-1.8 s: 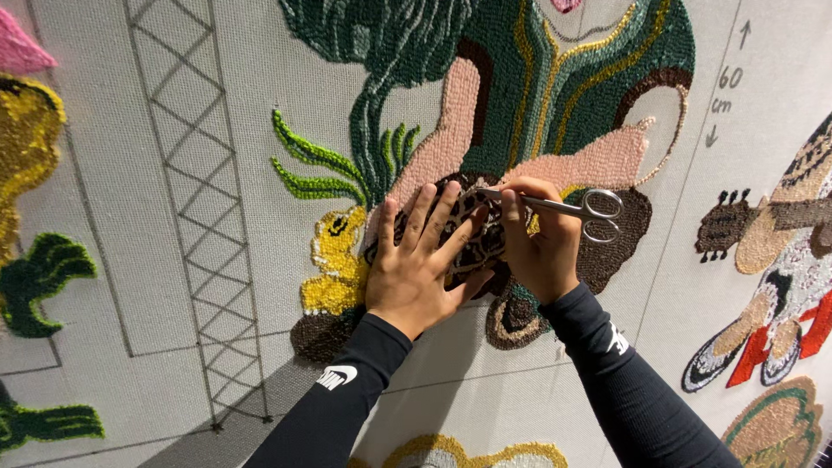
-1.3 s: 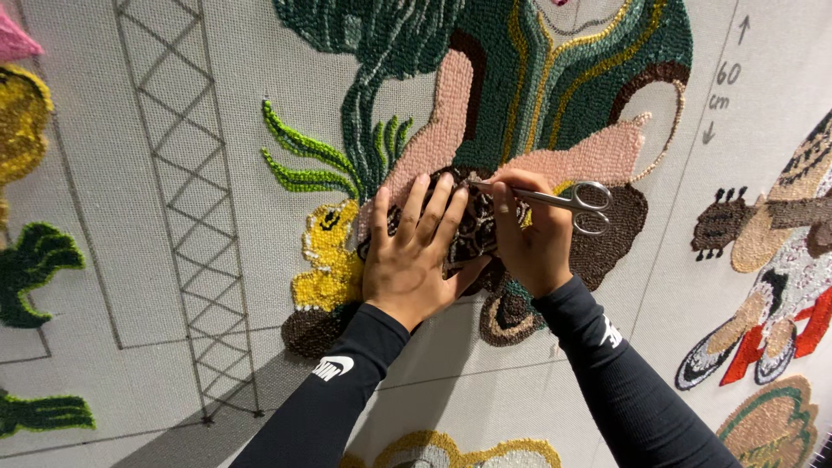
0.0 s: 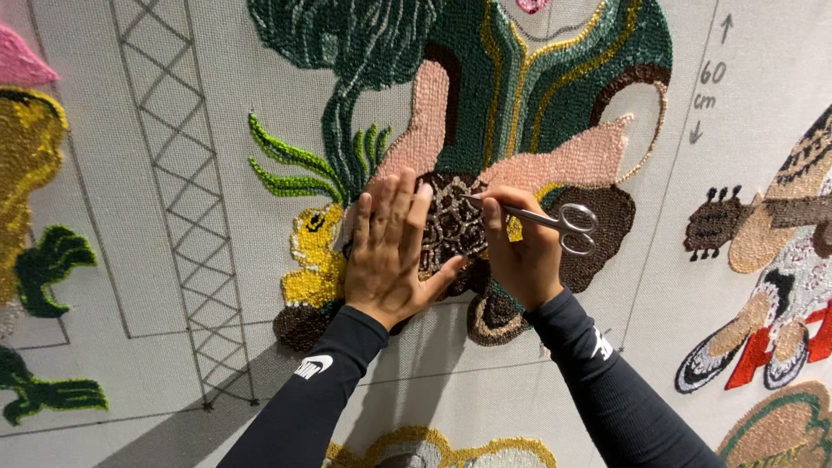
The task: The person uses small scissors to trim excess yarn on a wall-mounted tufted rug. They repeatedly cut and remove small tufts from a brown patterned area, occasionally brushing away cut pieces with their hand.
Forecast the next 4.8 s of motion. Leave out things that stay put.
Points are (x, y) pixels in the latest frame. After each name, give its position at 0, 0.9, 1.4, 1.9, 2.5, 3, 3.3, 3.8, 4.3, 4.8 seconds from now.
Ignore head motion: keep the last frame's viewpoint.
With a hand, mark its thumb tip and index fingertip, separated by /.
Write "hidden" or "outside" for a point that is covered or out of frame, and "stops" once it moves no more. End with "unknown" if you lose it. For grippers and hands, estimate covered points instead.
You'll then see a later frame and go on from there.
small silver scissors: (538, 218) (525, 212) (514, 206) (523, 204) (537, 207) (521, 209) (519, 206) (512, 204) (514, 200) (549, 202)
left hand: (462, 261)/(423, 183) (461, 252)/(420, 179) (464, 255)/(447, 193) (464, 256)/(444, 194) (459, 256)/(446, 189) (465, 250)/(438, 184) (460, 252)/(438, 185) (466, 253)/(449, 190) (467, 254)/(452, 194) (472, 269)/(467, 201)
right hand: (488, 206)/(487, 197) (481, 201)/(479, 191) (470, 197)/(468, 187) (478, 195)/(473, 185) (490, 195)/(487, 186) (477, 197)/(476, 187) (476, 196)/(474, 186) (469, 194)/(467, 182) (469, 191)/(468, 181) (508, 195)/(494, 187)

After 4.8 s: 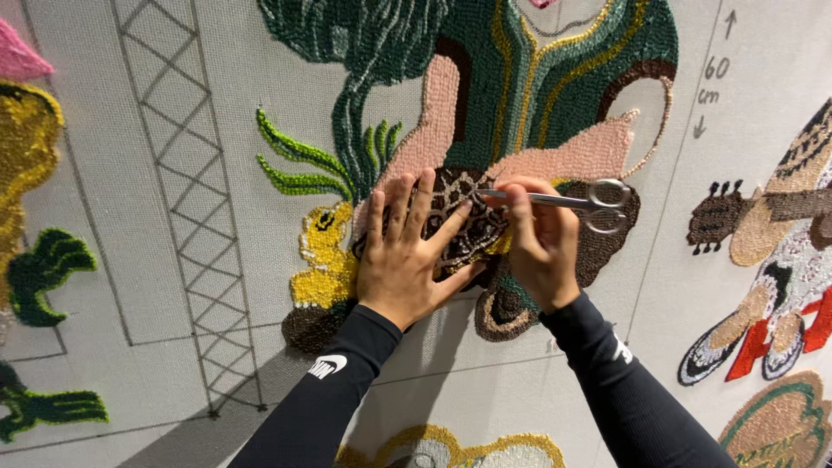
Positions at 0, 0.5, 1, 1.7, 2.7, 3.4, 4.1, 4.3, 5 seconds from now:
small silver scissors: (556, 200) (585, 219) (543, 228) (541, 250) (499, 262) (490, 260) (525, 251) (517, 248) (525, 241)
left hand: (478, 268)/(473, 200) (438, 262)/(399, 187) (436, 276)/(416, 202) (453, 314)/(444, 238) (452, 307)/(436, 241) (434, 317)/(426, 249) (448, 318)/(434, 249) (461, 310)/(450, 239) (470, 298)/(458, 228)
right hand: (515, 194)/(500, 186) (543, 209)/(545, 200) (503, 232)/(496, 215) (499, 243)/(496, 228) (460, 256)/(456, 237) (449, 254)/(447, 240) (485, 242)/(483, 227) (479, 237)/(477, 222) (486, 235)/(482, 223)

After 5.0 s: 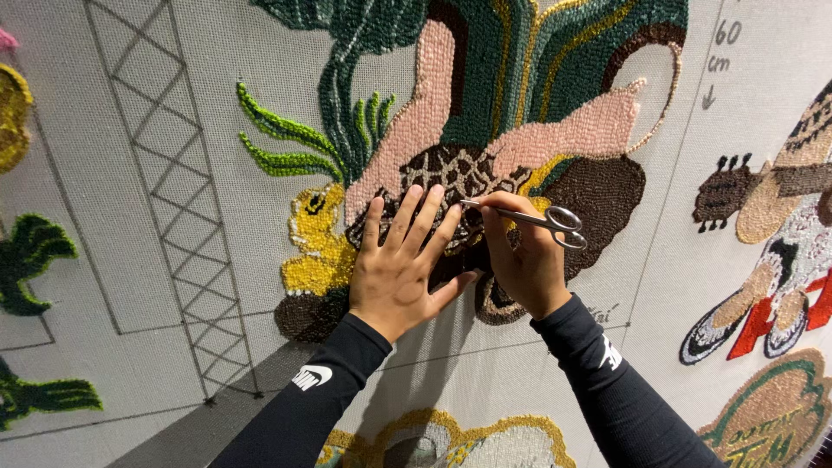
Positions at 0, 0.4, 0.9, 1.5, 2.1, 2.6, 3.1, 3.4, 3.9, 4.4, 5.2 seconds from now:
small silver scissors: (528, 218) (530, 219) (525, 218) (554, 210) (541, 208) (524, 206) (529, 202) (541, 202) (532, 203) (572, 181) (600, 174)
left hand: (469, 279)/(456, 206) (472, 275)/(457, 203) (474, 273)/(455, 203) (476, 273)/(456, 195) (480, 270)/(457, 191) (478, 264)/(457, 187) (479, 263)/(459, 188) (471, 266)/(464, 191) (481, 264)/(463, 193) (477, 262)/(468, 189) (480, 259)/(469, 190)
right hand: (486, 212)/(483, 200) (487, 212)/(484, 198) (483, 209)/(481, 195) (511, 197)/(507, 185) (500, 201)/(497, 187) (484, 196)/(481, 183) (487, 194)/(486, 181) (497, 193)/(495, 180) (488, 193)/(485, 180) (534, 173)/(522, 166) (567, 166)/(551, 164)

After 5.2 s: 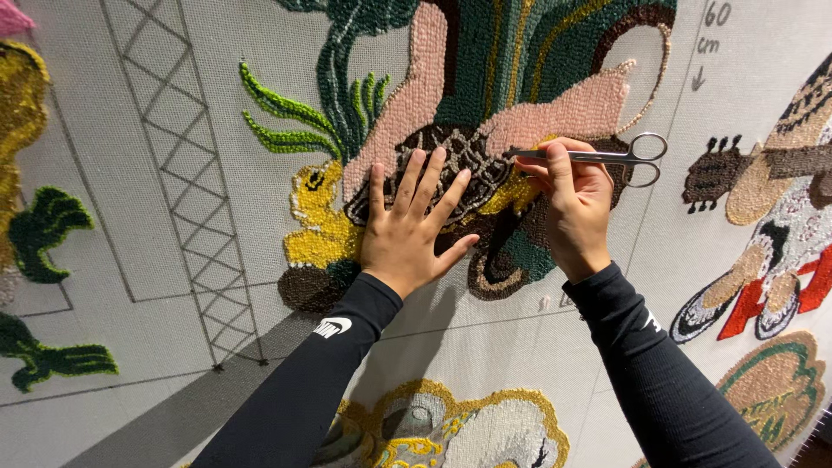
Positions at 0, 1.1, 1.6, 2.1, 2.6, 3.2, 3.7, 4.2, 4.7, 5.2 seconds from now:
small silver scissors: (589, 156) (584, 159) (595, 162) (626, 252) (626, 372) (628, 409) (664, 327) (654, 297) (653, 233) (660, 228)
left hand: (475, 239)/(466, 173) (477, 240)/(466, 174) (476, 244)/(469, 177) (480, 277)/(465, 208) (512, 356)/(478, 300) (518, 383)/(480, 329) (513, 348)/(497, 302) (548, 342)/(544, 343) (536, 285)/(527, 221) (536, 284)/(538, 219)
right hand: (557, 149)/(543, 147) (551, 150)/(540, 149) (563, 153)/(550, 152) (611, 239)/(590, 237) (611, 360)/(590, 353) (609, 398)/(590, 393) (643, 322)/(625, 317) (632, 294)/(614, 292) (624, 232)/(605, 232) (633, 224)/(615, 224)

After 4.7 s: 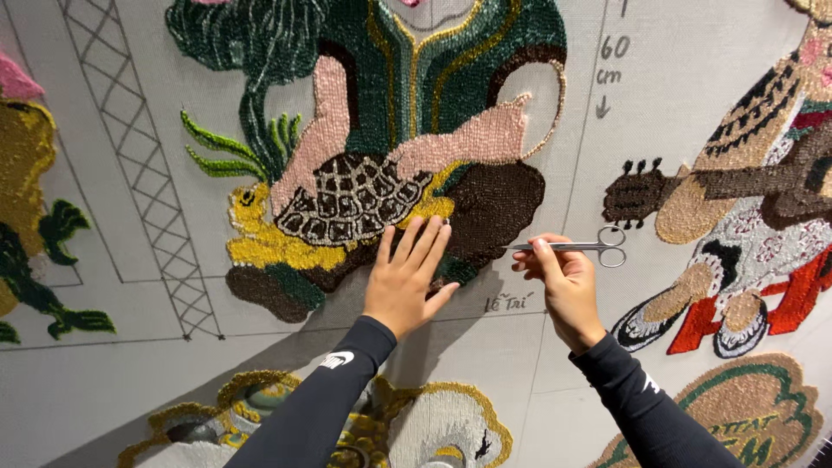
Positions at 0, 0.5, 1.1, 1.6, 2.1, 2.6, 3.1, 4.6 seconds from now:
small silver scissors: (572, 247) (586, 242) (578, 238) (570, 233) (568, 245) (560, 265) (512, 232) (391, 222)
left hand: (455, 284)/(443, 226) (458, 283)/(460, 225) (473, 252)/(483, 200) (449, 238)/(431, 172) (431, 283)/(416, 204) (419, 284)/(390, 209) (396, 272)/(359, 204) (377, 272)/(353, 209)
right hand: (542, 244)/(530, 242) (559, 236)/(547, 234) (551, 234)/(541, 227) (542, 228)/(533, 220) (548, 239)/(537, 233) (532, 260)/(525, 252) (480, 231)/(475, 221) (364, 219)/(361, 204)

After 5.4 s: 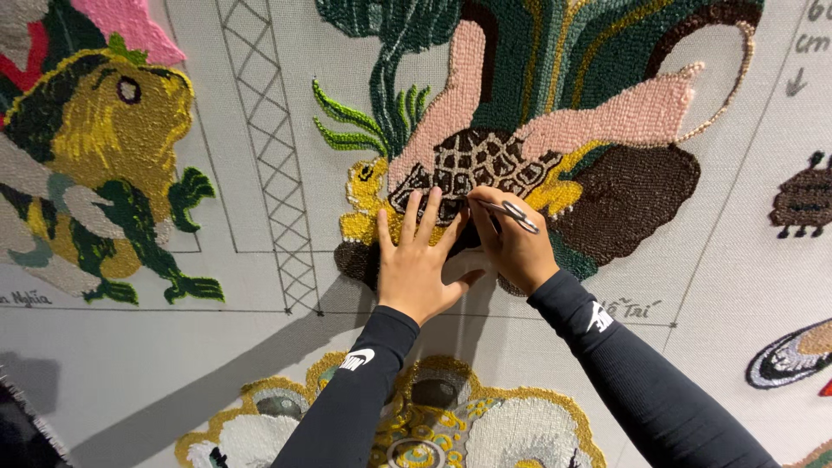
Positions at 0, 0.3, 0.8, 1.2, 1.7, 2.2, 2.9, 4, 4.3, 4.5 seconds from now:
small silver scissors: (504, 212) (514, 216) (516, 215) (521, 211) (520, 219) (533, 229) (527, 228) (527, 228) (522, 224) (532, 230)
left hand: (481, 274)/(463, 210) (477, 278)/(466, 212) (474, 279)/(468, 214) (466, 264)/(471, 209) (462, 262)/(476, 213) (465, 265)/(477, 219) (463, 264)/(476, 220) (463, 266)/(476, 220) (461, 267)/(473, 220) (467, 262)/(476, 217)
right hand: (475, 210)/(473, 194) (482, 214)/(482, 196) (485, 214)/(483, 201) (487, 205)/(485, 197) (487, 208)/(483, 196) (494, 213)/(494, 200) stops

